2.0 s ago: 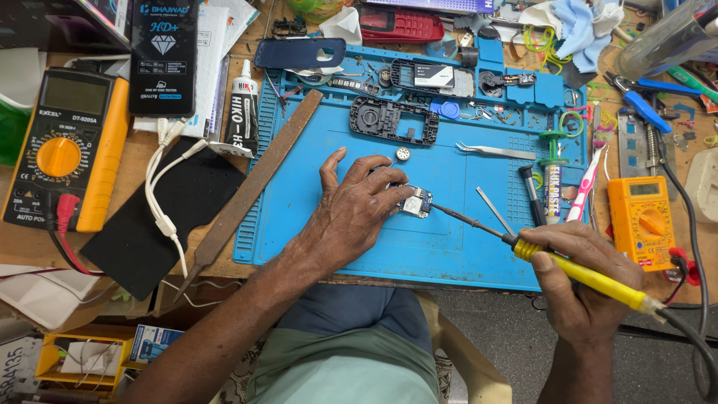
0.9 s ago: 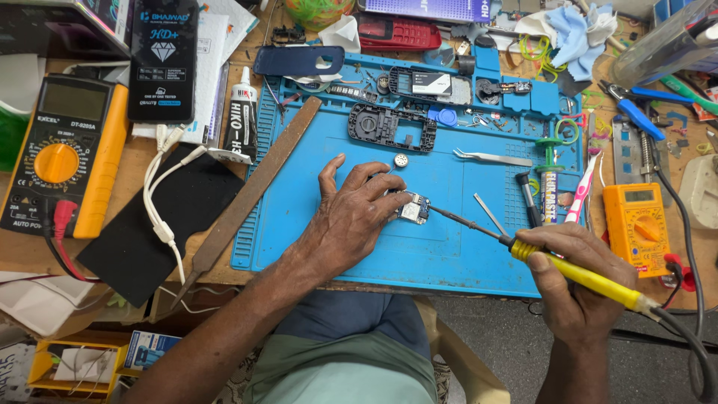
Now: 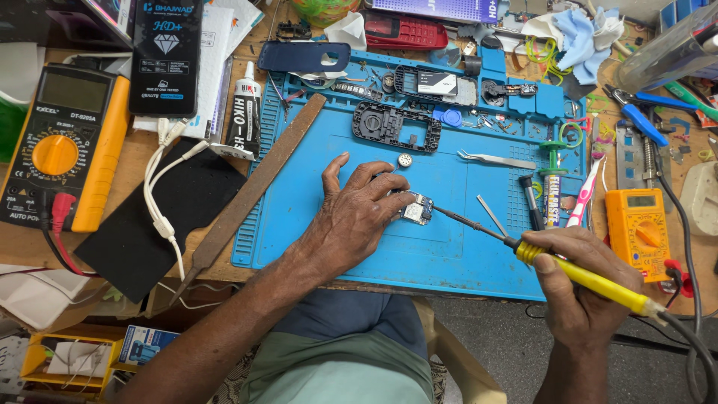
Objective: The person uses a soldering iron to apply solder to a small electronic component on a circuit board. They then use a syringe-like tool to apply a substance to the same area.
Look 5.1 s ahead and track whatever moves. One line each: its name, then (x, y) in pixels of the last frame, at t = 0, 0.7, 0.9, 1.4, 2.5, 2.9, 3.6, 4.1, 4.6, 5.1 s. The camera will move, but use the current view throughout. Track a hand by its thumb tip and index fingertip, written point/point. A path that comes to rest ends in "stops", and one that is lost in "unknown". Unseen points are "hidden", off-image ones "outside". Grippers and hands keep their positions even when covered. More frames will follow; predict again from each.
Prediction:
yellow-handled soldering iron: (546, 260) (545, 261) (545, 264) (545, 272) (672, 374) (678, 349) (636, 209) (611, 191) (597, 205) (548, 204)
flat metal strip wound with solder wire: hidden hidden hidden hidden (612, 127) (651, 86) (499, 172) (484, 180) (477, 175) (492, 172)
left hand: (391, 212)/(412, 204) (390, 212)/(413, 204) (392, 213)/(414, 204) (378, 213)/(404, 204) (597, 110)/(601, 113) (612, 93)/(620, 87) (500, 163)/(533, 174) (475, 169)/(510, 176) (461, 157)/(499, 156) (471, 170)/(488, 141)
right hand: (540, 252)/(536, 238) (540, 255)/(535, 240) (540, 258)/(535, 240) (543, 267)/(539, 251) (684, 391)/(692, 361) (697, 372)/(695, 339) (579, 213)/(637, 188) (542, 202)/(615, 177) (530, 215)/(601, 193) (472, 220)/(548, 196)

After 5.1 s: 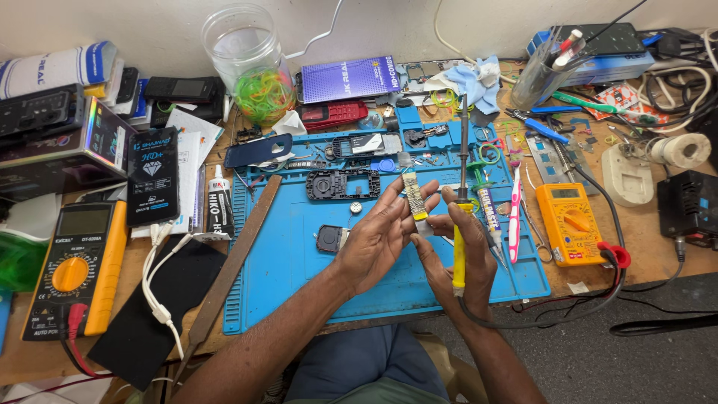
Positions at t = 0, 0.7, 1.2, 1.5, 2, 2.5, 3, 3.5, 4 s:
yellow-handled soldering iron: (461, 210) (469, 218) (469, 214) (476, 210) (478, 206) (477, 207) (481, 211) (481, 209) (465, 211)
flat metal strip wound with solder wire: (414, 196) (408, 205) (408, 207) (413, 205) (414, 203) (411, 205) (419, 219) (424, 229) (418, 216)
left hand: (395, 199)/(410, 174) (403, 200)/(410, 180) (400, 200)/(407, 175) (402, 214)/(412, 176) (408, 208)/(414, 178) (412, 207)/(416, 194) (421, 217)/(426, 202) (427, 224)/(433, 209) (408, 208)/(423, 193)
right hand: (414, 239)/(453, 204) (435, 233)/(460, 213) (427, 236)/(462, 207) (433, 232)/(468, 202) (434, 232)/(475, 199) (435, 233)/(474, 201) (440, 235)/(481, 204) (438, 236)/(479, 203) (415, 245)/(459, 205)

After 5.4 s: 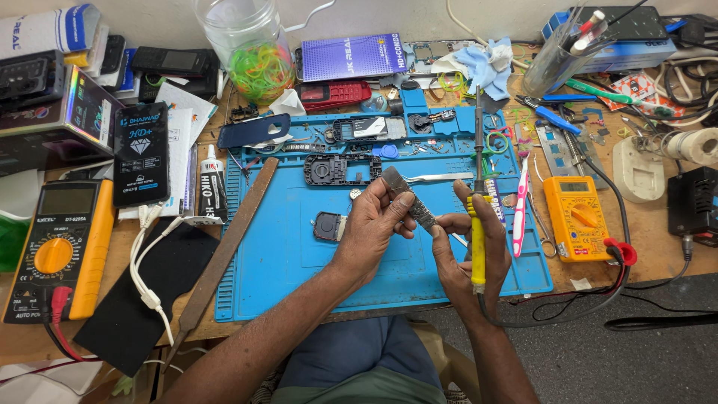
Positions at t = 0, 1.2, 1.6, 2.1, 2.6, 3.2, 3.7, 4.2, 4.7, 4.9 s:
yellow-handled soldering iron: (478, 202) (482, 203) (484, 202) (484, 199) (487, 198) (497, 199) (489, 199) (478, 196) (488, 195) (488, 199)
flat metal strip wound with solder wire: (411, 202) (418, 200) (419, 200) (417, 197) (418, 196) (423, 200) (419, 199) (415, 194) (430, 212) (424, 211)
left hand: (409, 194)/(414, 193) (406, 196)/(419, 179) (403, 193)/(420, 179) (398, 188)/(420, 176) (398, 186)/(419, 176) (402, 189)/(408, 195) (404, 193)/(409, 193) (407, 189)/(415, 183) (433, 216)/(432, 196) (421, 208)/(420, 201)
right hand: (436, 230)/(478, 195) (434, 228)/(479, 197) (436, 228)/(480, 197) (435, 224)/(481, 193) (440, 224)/(487, 192) (447, 223)/(497, 194) (438, 224)/(487, 192) (429, 228)/(477, 190) (444, 223)/(490, 189) (442, 229)/(488, 192)

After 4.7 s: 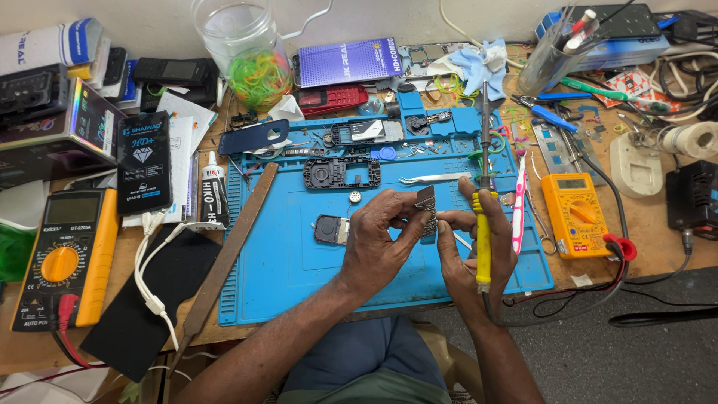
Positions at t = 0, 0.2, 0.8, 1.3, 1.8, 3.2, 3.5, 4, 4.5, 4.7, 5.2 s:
yellow-handled soldering iron: (485, 196) (484, 200) (476, 212) (481, 210) (484, 208) (478, 201) stops
flat metal strip wound with solder wire: (427, 214) (422, 213) (416, 207) (416, 202) (416, 203) (409, 209) (411, 211) (415, 213) (415, 215) stops
left hand: (431, 218)/(429, 199) (420, 210)/(419, 203) (403, 196)/(399, 193) (383, 187)/(396, 191) (393, 187)/(397, 179) (402, 220)/(397, 201) (401, 219)/(396, 201) (398, 214)/(400, 210) (398, 214)/(398, 212) (398, 212)/(400, 211) (394, 218)/(398, 212)
right hand: (442, 224)/(485, 191) (440, 230)/(484, 194) (430, 240)/(475, 207) (436, 237)/(480, 204) (438, 236)/(484, 202) (438, 229)/(473, 195) (438, 230)/(473, 196) (443, 227)/(475, 195) stops

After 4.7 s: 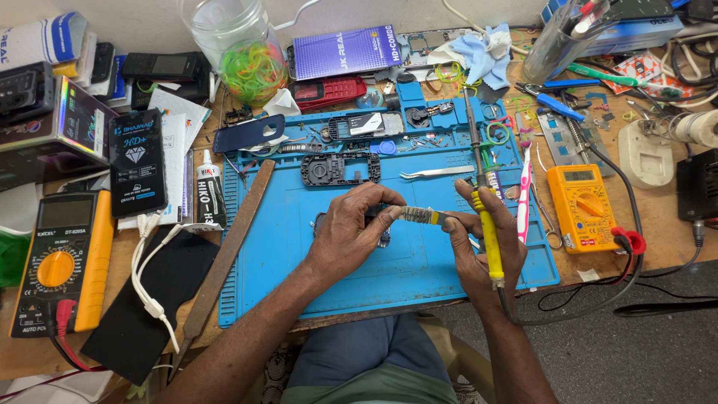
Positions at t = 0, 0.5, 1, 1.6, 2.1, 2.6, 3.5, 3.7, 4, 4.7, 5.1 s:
yellow-handled soldering iron: (482, 196) (480, 201) (483, 202) (482, 211) (475, 214) (482, 204) (469, 221) (465, 221) (469, 218) (458, 224) (457, 229)
flat metal strip wound with solder wire: (417, 214) (415, 219) (417, 216) (417, 220) (416, 220) (410, 218) (406, 225) (405, 225) (410, 230) (415, 243) (418, 252)
left hand: (400, 211)/(402, 210) (396, 217)/(400, 210) (397, 220)/(397, 216) (391, 222)/(392, 224) (398, 227)/(391, 224) (404, 226)/(395, 218) (421, 242)/(406, 221) (415, 241)/(404, 222) (419, 247)/(410, 226) (416, 252)/(412, 241) (418, 263)/(413, 245)
right hand: (449, 223)/(483, 189) (447, 225)/(480, 193) (446, 229)/(483, 195) (436, 241)/(480, 206) (432, 241)/(470, 210) (441, 232)/(480, 196) (433, 249)/(469, 214) (428, 249)/(462, 217) (430, 254)/(468, 215) (424, 251)/(452, 219) (425, 257)/(450, 231)

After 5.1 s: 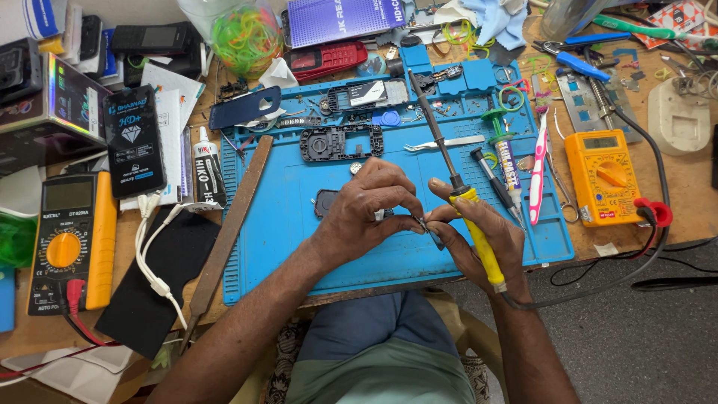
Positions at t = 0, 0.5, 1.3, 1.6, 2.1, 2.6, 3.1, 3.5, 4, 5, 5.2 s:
yellow-handled soldering iron: (463, 200) (469, 192) (478, 175) (511, 185) (531, 243) (531, 236) (527, 237) (525, 235) (523, 235) (574, 247) (539, 242)
flat metal strip wound with solder wire: (422, 224) (423, 217) (403, 191) (381, 155) (384, 172) (387, 175) (387, 176) (387, 175) (387, 174) (415, 167) (415, 167)
left hand: (422, 236)/(417, 217) (421, 228)/(418, 214) (420, 205)/(408, 192) (384, 163)/(378, 156) (386, 176)/(386, 160) (393, 175)/(392, 166) (392, 178)/(391, 167) (392, 177)/(391, 168) (390, 176)/(390, 167) (401, 161)/(410, 150) (374, 216)/(378, 186)
right hand: (430, 230)/(455, 201) (430, 226)/(466, 182) (443, 211)/(478, 165) (473, 214)/(514, 179) (551, 262)/(543, 230) (553, 246)/(536, 222) (543, 243)/(543, 231) (543, 242)/(539, 232) (541, 241)/(539, 229) (597, 280)/(583, 243) (561, 251)/(552, 234)

